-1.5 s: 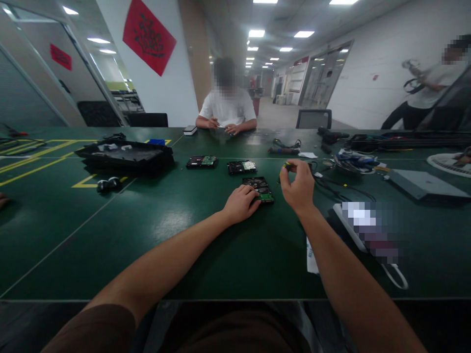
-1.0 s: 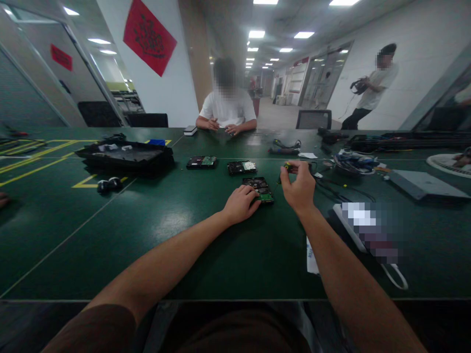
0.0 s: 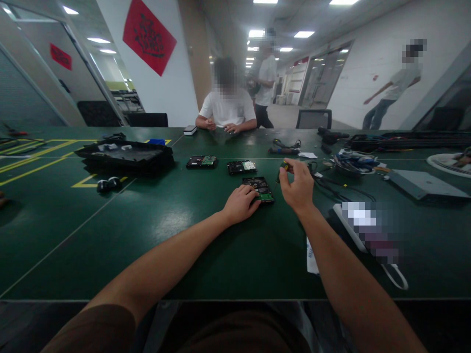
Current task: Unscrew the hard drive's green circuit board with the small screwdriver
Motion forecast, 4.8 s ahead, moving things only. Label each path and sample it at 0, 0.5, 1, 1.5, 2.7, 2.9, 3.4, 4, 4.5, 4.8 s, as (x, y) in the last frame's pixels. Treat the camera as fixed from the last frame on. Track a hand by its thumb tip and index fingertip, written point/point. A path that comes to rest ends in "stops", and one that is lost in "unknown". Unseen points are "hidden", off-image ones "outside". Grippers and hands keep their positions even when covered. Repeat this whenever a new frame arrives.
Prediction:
small black and yellow screwdriver: (286, 168) (287, 168) (288, 168) (283, 168) (286, 167) (288, 168) (286, 167) (286, 167) (274, 165) (276, 170)
right hand: (283, 169)/(285, 161) (284, 169)/(287, 162) (283, 169)/(287, 162) (283, 169)/(284, 162) (281, 170)/(283, 161) (283, 169)/(286, 161) (282, 170)/(286, 161) (282, 170)/(286, 161) (273, 167)/(272, 162) (271, 171)/(270, 167)

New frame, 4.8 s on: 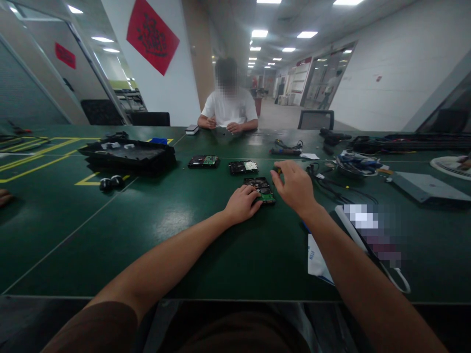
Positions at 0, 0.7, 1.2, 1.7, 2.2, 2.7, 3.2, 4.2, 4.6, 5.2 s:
right hand: (273, 172)/(272, 168) (274, 178)/(275, 164) (283, 175)/(288, 161) stops

